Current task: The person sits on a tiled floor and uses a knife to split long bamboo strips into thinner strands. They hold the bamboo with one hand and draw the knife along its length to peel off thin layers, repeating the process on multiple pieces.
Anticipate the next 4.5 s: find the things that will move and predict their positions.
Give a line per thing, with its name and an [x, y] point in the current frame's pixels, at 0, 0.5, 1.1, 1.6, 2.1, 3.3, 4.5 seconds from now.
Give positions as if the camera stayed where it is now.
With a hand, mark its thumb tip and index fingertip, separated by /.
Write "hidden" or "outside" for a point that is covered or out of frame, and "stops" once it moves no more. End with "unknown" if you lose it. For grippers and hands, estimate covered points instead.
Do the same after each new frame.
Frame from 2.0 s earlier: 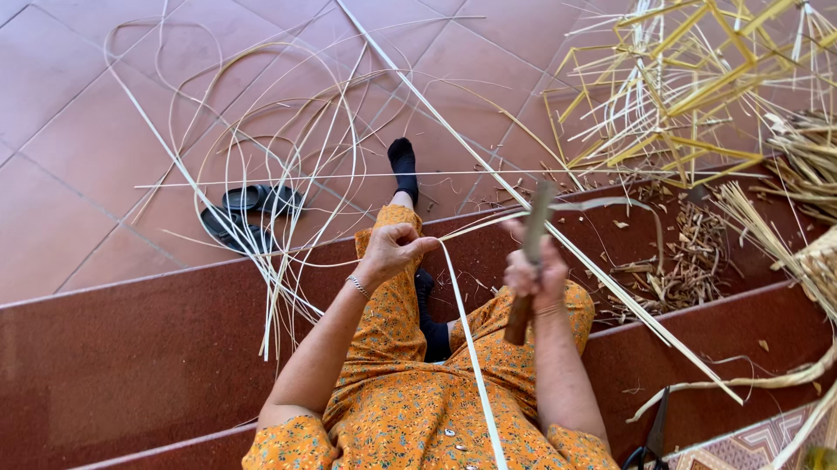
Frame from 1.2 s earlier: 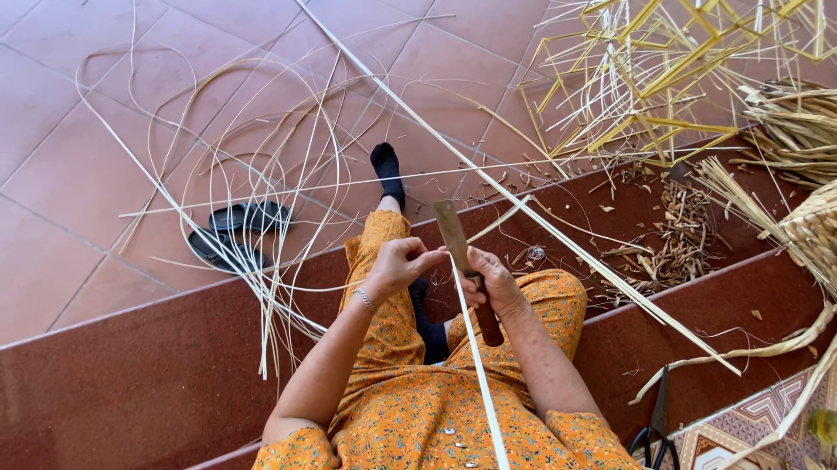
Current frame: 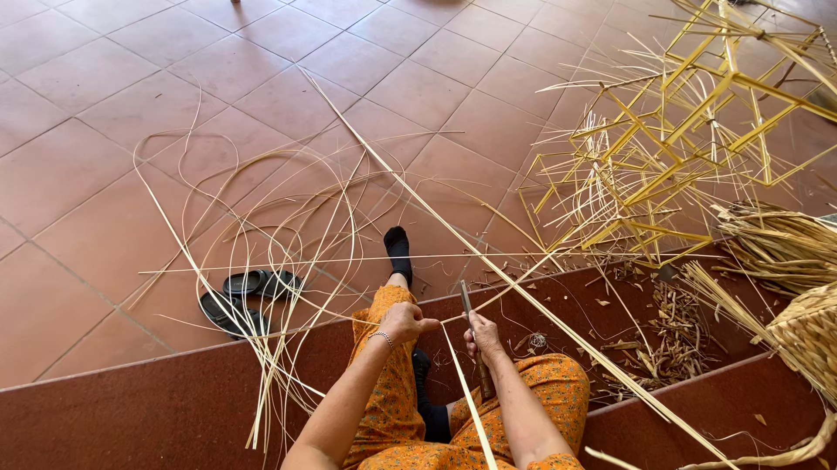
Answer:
knife with wooden handle: [475, 337] [491, 329] [492, 323] [488, 352] outside [542, 330] [494, 349]
long pale bamboo strip: [445, 322] [434, 295] [477, 294] [477, 345] outside [506, 371] [479, 344]
left hand: [438, 325]/[420, 329] [427, 294]/[405, 298] [444, 298]/[437, 302] [462, 341]/[451, 338] outside/[432, 442] [452, 345]/[444, 342] [472, 338]/[450, 336]
right hand: [463, 296]/[452, 300] [499, 292]/[477, 295] [508, 303]/[471, 294] [509, 356]/[468, 345] outside [559, 329]/[525, 306] [517, 347]/[474, 336]

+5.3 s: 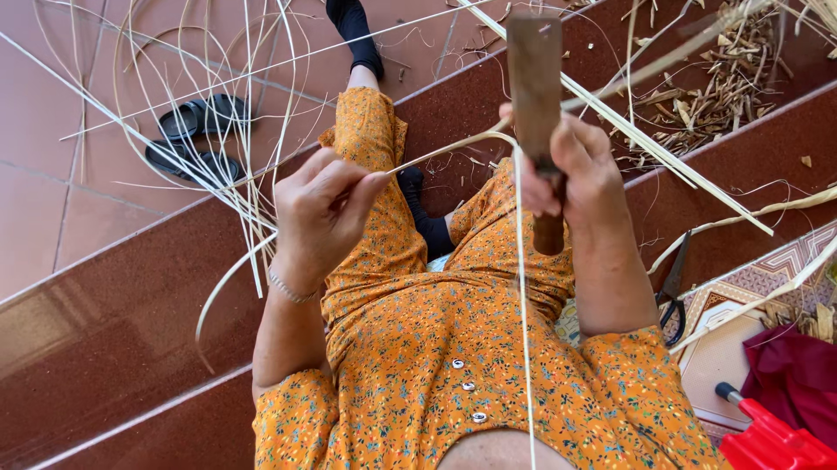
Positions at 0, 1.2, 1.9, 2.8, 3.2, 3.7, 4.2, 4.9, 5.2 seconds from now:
knife with wooden handle: [540, 137] [524, 121] [521, 126] [503, 171] [553, 192] [521, 389] [564, 263] [601, 154] [548, 125]
long pale bamboo strip: [504, 133] [479, 132] [448, 131] [500, 126] [548, 203] [512, 342] [463, 332] [517, 214] [479, 180]
left hand: [381, 178]/[367, 185] [445, 134]/[413, 147] [431, 133]/[415, 137] [463, 129]/[446, 136] [517, 196]/[491, 198] [428, 307]/[411, 293] [385, 229]/[373, 213] [431, 193]/[415, 196] [460, 180]/[443, 177]
right hand: [567, 139]/[511, 121] [534, 88]/[509, 88] [523, 80]/[506, 82] [517, 134]/[475, 137] [601, 189]/[516, 193] [589, 388]/[522, 394] [522, 395]/[447, 390] [639, 160]/[564, 127] [582, 102]/[523, 86]

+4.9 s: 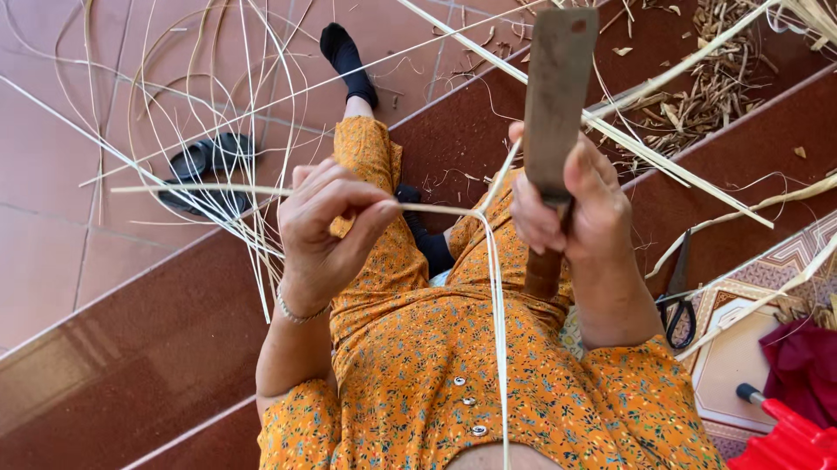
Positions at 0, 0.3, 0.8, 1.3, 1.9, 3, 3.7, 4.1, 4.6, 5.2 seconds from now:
knife with wooden handle: [553, 150] [511, 127] [499, 125] [535, 117] [450, 159] [460, 157] [437, 175] [423, 159] [427, 150] [432, 162]
long pale bamboo strip: [481, 214] [451, 186] [450, 174] [405, 153] [426, 163] [421, 162] [414, 154] [403, 151] [404, 146] [419, 141]
left hand: [401, 202]/[385, 207] [431, 187]/[415, 186] [410, 176]/[400, 178] [393, 157]/[389, 156] [402, 161]/[397, 160] [405, 170]/[408, 171] [399, 156]/[394, 164] [392, 157]/[389, 166] [402, 147]/[400, 147] [402, 137]/[399, 141]
right hand: [587, 153]/[518, 129] [538, 103]/[484, 94] [509, 94]/[476, 95] [558, 98]/[492, 86] [466, 149]/[419, 156] [451, 119]/[429, 129] [434, 142]/[404, 152] [424, 140]/[400, 151] [418, 122]/[399, 130] [431, 132]/[414, 153]

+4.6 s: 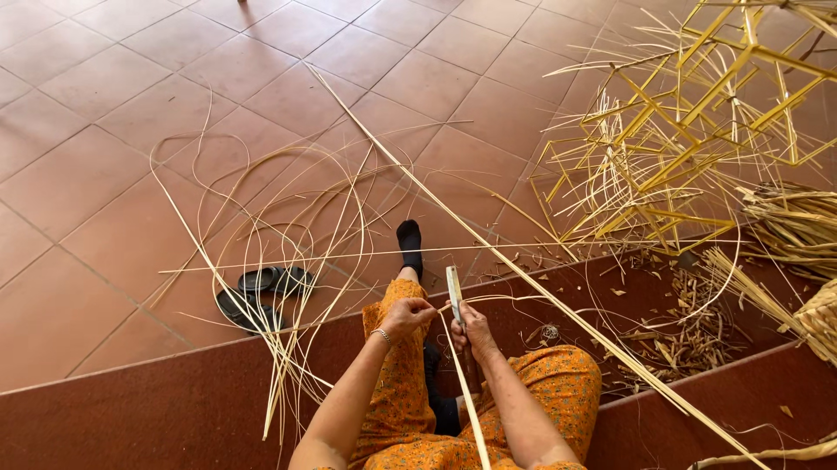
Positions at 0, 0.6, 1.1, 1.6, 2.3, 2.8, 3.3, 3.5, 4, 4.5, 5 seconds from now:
knife with wooden handle: [460, 320] [461, 330] [454, 344] [452, 377] [415, 369] [398, 374] [384, 380] [385, 379] [439, 341] [437, 367] outside
long pale bamboo strip: [443, 311] [456, 310] [494, 303] [509, 314] [499, 312] [494, 306] [490, 303] [498, 291] [476, 307] [459, 374] outside
left hand: [442, 311]/[439, 311] [446, 303]/[442, 305] [441, 312]/[434, 316] [465, 324]/[465, 294] [454, 323]/[448, 327] [443, 323]/[438, 336] [422, 332]/[417, 341] [423, 327]/[420, 335] [424, 326]/[412, 298] [385, 353]/[384, 345] outside/[331, 461]
right hand: [460, 297]/[442, 298] [467, 307]/[449, 319] [456, 317]/[441, 324] [440, 331]/[435, 351] [417, 346]/[411, 370] [396, 359]/[402, 384] [375, 373]/[382, 395] [375, 366]/[378, 386] [445, 315]/[420, 318] [466, 377]/[429, 373] outside

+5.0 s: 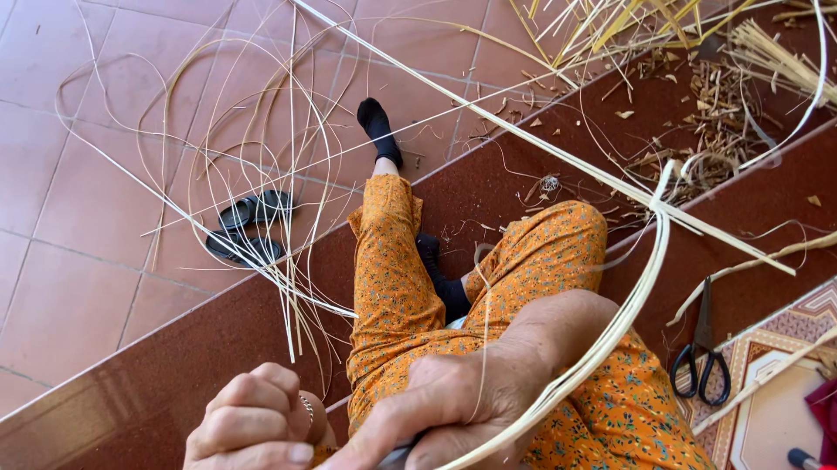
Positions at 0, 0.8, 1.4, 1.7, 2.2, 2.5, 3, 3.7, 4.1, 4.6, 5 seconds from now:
knife with wooden handle: [399, 457] [417, 276] [409, 221] [420, 216] [428, 246] [453, 266] [551, 390] [565, 219] [539, 222] [490, 199] [505, 171]
long pale bamboo strip: [510, 433] [387, 313] [394, 279] [376, 239] [410, 236] [398, 232] [424, 176] [486, 162] [464, 175] [452, 178] [433, 193]
thin tan bamboo strand: hidden hidden hidden hidden hidden hidden hidden hidden [270, 271] [225, 279] [187, 337]
left hand: [313, 447]/[298, 438] [371, 346]/[366, 324] [404, 334]/[410, 318] [370, 309]/[365, 302] [394, 240]/[394, 240] [378, 232]/[375, 239] [362, 196]/[362, 202] [335, 258]/[336, 260] [259, 294]/[263, 300] [209, 327]/[214, 330] [165, 414]/[174, 417]
right hand: [427, 466]/[362, 463] [450, 271]/[387, 292] [430, 204]/[380, 208] [447, 212]/[393, 211] [444, 241]/[404, 227] [478, 280]/[444, 256] [594, 384]/[541, 328] [591, 206]/[544, 195] [559, 197]/[517, 199] [506, 170]/[487, 187] [520, 150]/[494, 151]

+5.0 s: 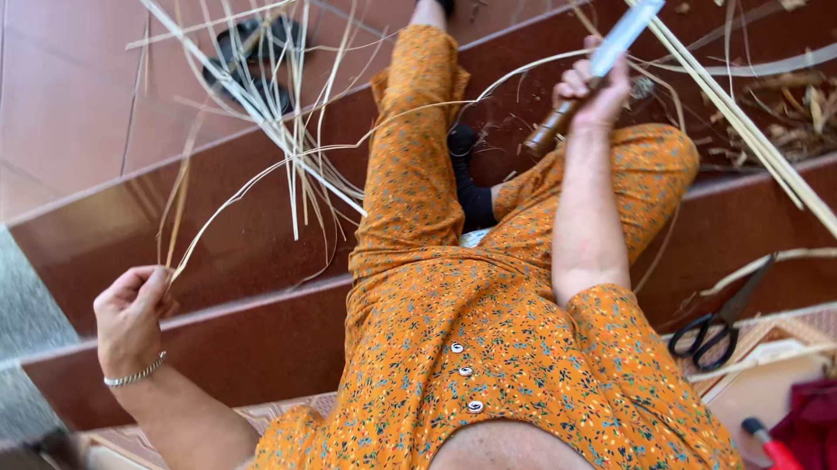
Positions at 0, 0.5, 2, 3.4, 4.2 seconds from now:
knife with wooden handle: [595, 72] [627, 69] [563, 129] [532, 136] [537, 135]
long pale bamboo strip: [497, 85] [533, 64] [537, 120] [505, 118] [496, 118]
thin tan bamboo strand: [180, 196] [192, 158] [347, 38] hidden hidden
left hand: [159, 271]/[169, 275] [170, 235]/[175, 233] [262, 93]/[292, 90] [243, 110]/[239, 110] [442, 151]/[436, 150]
right hand: [628, 46]/[592, 38] [662, 44]/[619, 37] [600, 115]/[524, 88] [549, 106]/[506, 111] [559, 106]/[510, 96]

